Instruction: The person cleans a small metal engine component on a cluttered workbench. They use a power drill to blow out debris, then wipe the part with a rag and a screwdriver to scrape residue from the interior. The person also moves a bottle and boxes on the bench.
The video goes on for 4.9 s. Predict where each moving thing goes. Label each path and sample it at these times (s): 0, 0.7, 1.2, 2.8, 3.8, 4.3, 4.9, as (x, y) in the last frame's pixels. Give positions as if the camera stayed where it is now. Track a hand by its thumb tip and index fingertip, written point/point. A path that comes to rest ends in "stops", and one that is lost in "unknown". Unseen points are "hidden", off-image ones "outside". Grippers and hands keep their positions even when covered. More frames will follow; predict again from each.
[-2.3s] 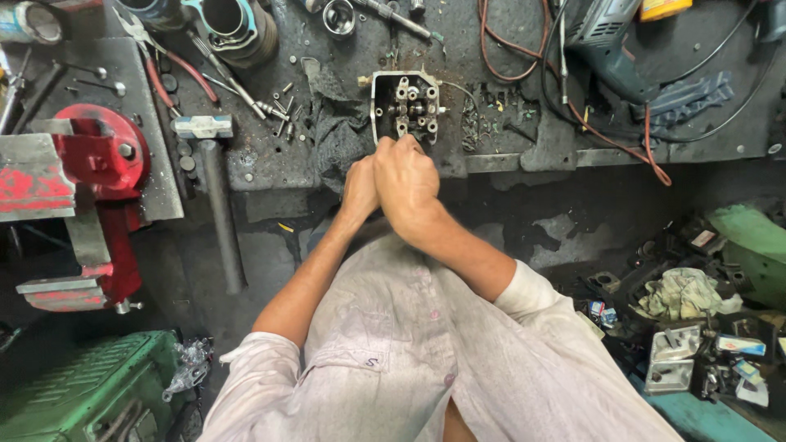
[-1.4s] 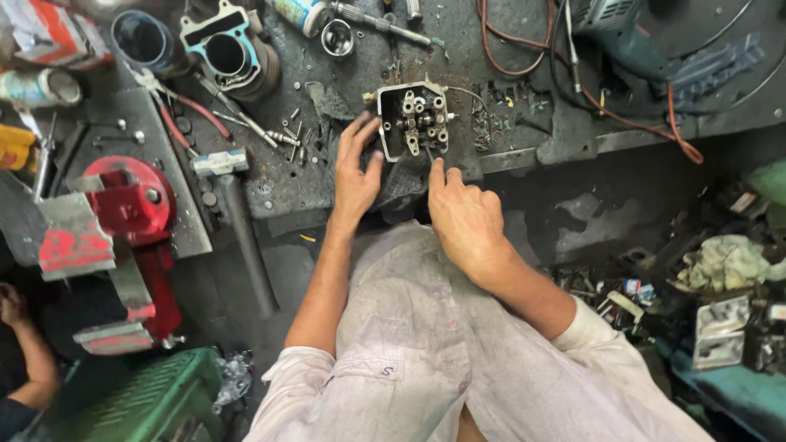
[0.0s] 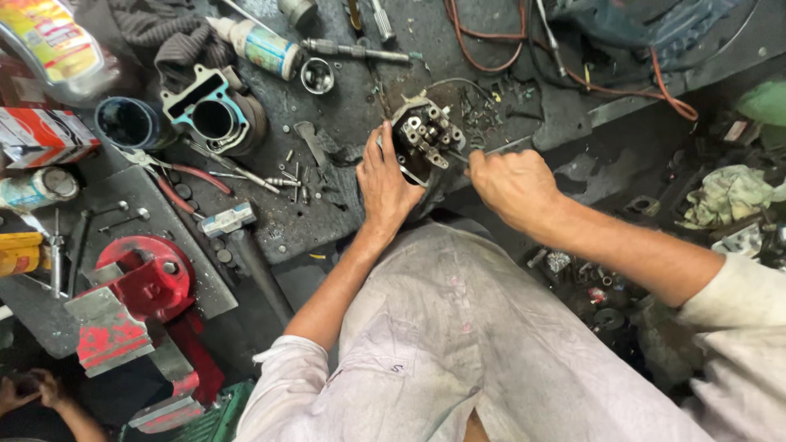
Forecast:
green-handled screwdriver: (470, 163) (483, 159) (482, 167) (477, 162) (471, 160) (469, 168) (494, 217)
left hand: (428, 168)/(382, 123) (430, 170)/(389, 126) (432, 172)/(389, 129) (430, 172)/(393, 125) (427, 163)/(392, 117) (431, 157)/(376, 109) (419, 148)/(377, 99)
right hand: (483, 178)/(490, 164) (480, 171)/(486, 168) (491, 181)/(497, 170) (480, 153)/(494, 139) (470, 169)/(487, 166) (473, 164)/(466, 178) (517, 275)/(527, 268)

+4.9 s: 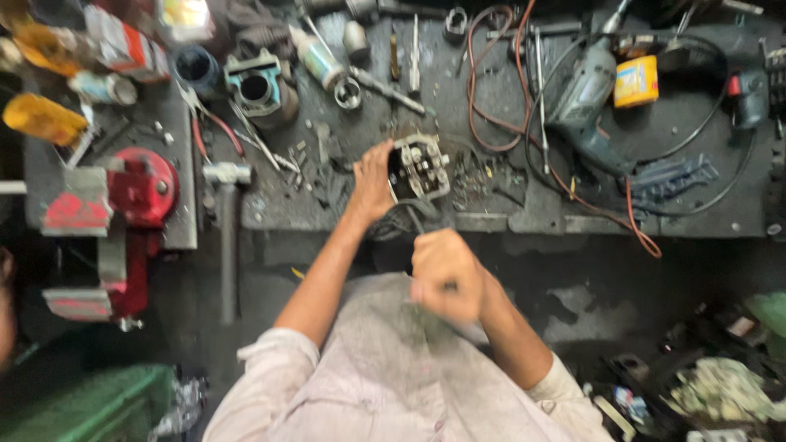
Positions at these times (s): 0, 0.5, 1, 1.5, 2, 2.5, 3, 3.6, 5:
dark gray rag: (381, 219) (381, 219) (381, 219) (400, 236) (366, 206) (368, 179) (373, 177) (347, 154) (347, 154)
green-handled screwdriver: (424, 236) (557, 286) (510, 257) (426, 230) (420, 188) (446, 169) (451, 123) hidden hidden
left hand: (411, 190)/(389, 132) (406, 205)/(385, 174) (418, 228)/(411, 220) (386, 231)/(393, 221) (381, 185)/(385, 179) (405, 172)/(413, 154) (409, 138)/(405, 133) (413, 146)/(408, 126) (427, 133)/(425, 117)
right hand: (423, 293)/(437, 295) (563, 285)/(561, 309) (484, 252)/(490, 258) (410, 235)/(409, 220) (402, 189)/(406, 179) (427, 165)/(431, 156) (437, 114)/(444, 110) (494, 60)/(483, 81) (351, 88)/(364, 68)

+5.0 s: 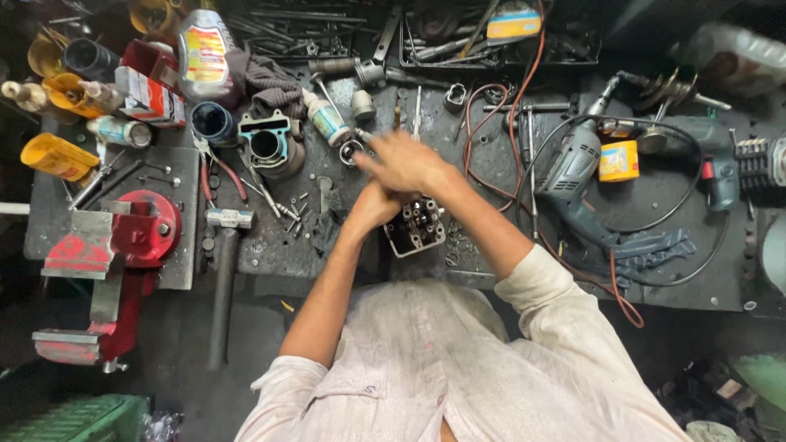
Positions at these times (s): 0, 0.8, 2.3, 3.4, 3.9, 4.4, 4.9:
green-handled screwdriver: hidden (419, 179) (435, 184) (411, 186) hidden hidden hidden
left hand: (422, 193)/(420, 177) (428, 184)/(421, 158) (445, 169)/(441, 186) (400, 169)/(414, 174) (432, 152)/(418, 181) (444, 146)/(421, 170) (456, 165)/(433, 191)
right hand: (352, 154)/(367, 134) (458, 170)/(455, 164) (435, 233)/(432, 197) (421, 238)/(426, 204) (423, 239)/(434, 203) stops

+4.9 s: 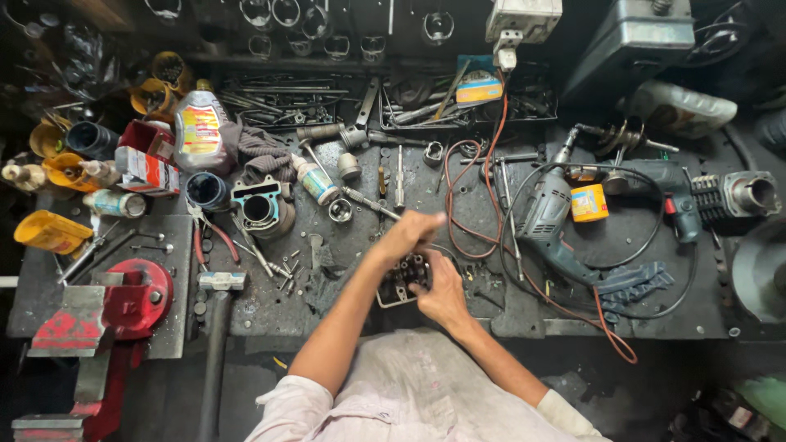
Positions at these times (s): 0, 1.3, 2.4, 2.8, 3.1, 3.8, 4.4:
green-handled screwdriver: hidden hidden hidden hidden (397, 229) (381, 210) (395, 181)
left hand: (438, 216)/(419, 241) (396, 223)/(413, 227) (404, 215)/(411, 218) (412, 205)/(414, 226) (388, 237)/(390, 214) (371, 280)/(385, 245) (371, 274)/(385, 243)
right hand: (413, 286)/(421, 254) (404, 292)/(419, 240) (467, 256)/(455, 241) (481, 235)/(459, 222) (458, 229)/(457, 205) (374, 182)/(363, 176) (402, 135)/(399, 109)

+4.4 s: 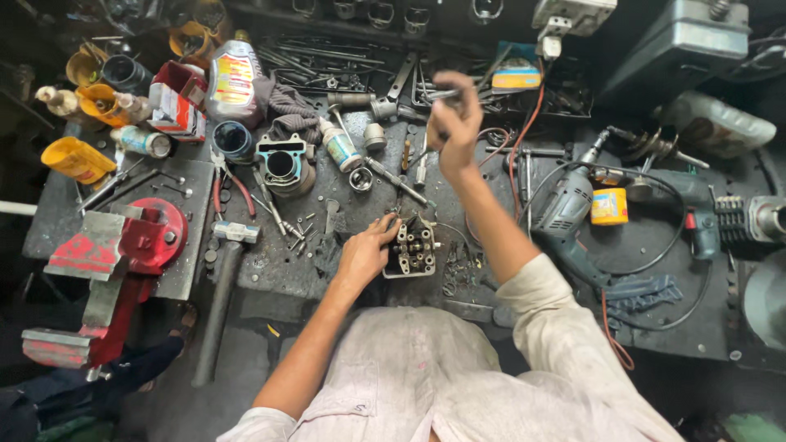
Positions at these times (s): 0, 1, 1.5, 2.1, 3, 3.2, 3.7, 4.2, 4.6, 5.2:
small metal cylinder head: (410, 248) (419, 243) (419, 243) (419, 243) (419, 243) (419, 243) (419, 243) (409, 253) (409, 252) (413, 231)
dark gray rag: (332, 255) (356, 253) (345, 221) (366, 253) (384, 221) (388, 236) (277, 214) (257, 229) stops
green-handled screwdriver: (422, 153) (406, 169) stops
left hand: (382, 247)/(400, 219) (349, 212)/(354, 206) (316, 188)/(320, 177) (334, 214)/(355, 233) (387, 215)/(375, 196) (369, 196)/(376, 195) (275, 206)/(264, 194) (404, 263)/(377, 238) (409, 261)/(378, 229) (410, 268)/(377, 222)
right hand: (438, 105)/(439, 78) (355, 243)/(354, 195) (367, 271)/(381, 218) (388, 283)/(382, 220) (439, 246)/(398, 217) (404, 279)/(385, 240) (416, 270)/(404, 261) (435, 248)/(433, 241) (435, 245)/(429, 239) (450, 276)/(448, 229)

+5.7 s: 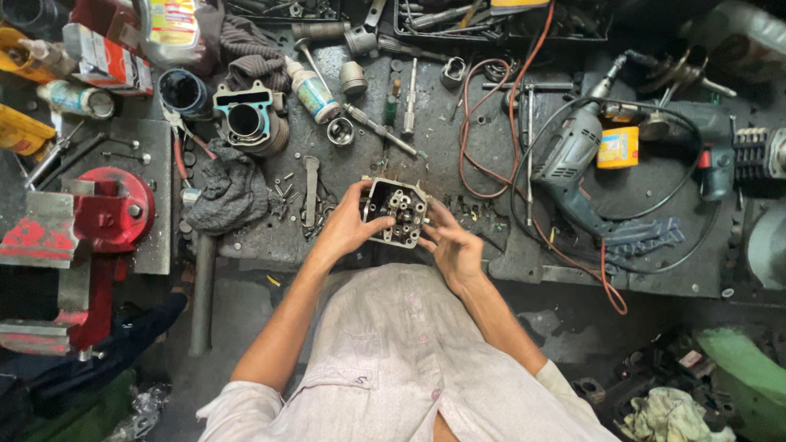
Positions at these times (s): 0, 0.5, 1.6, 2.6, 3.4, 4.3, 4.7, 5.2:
small metal cylinder head: (395, 214) (391, 214) (379, 215) stops
dark gray rag: (231, 192) (231, 192) (232, 183) (497, 230) (401, 264) (412, 231) (377, 217) (407, 162)
left hand: (393, 221)/(367, 181) (389, 230)/(362, 190) (221, 188)/(205, 177) (348, 248)/(341, 194) (364, 253)/(346, 191) stops
right hand: (445, 230)/(426, 198) (444, 223)/(423, 195) (451, 199)/(442, 187) (474, 232)/(482, 194) (423, 273)/(400, 248) (442, 244)/(407, 222) (406, 235)/(379, 215) (437, 184)/(416, 155)

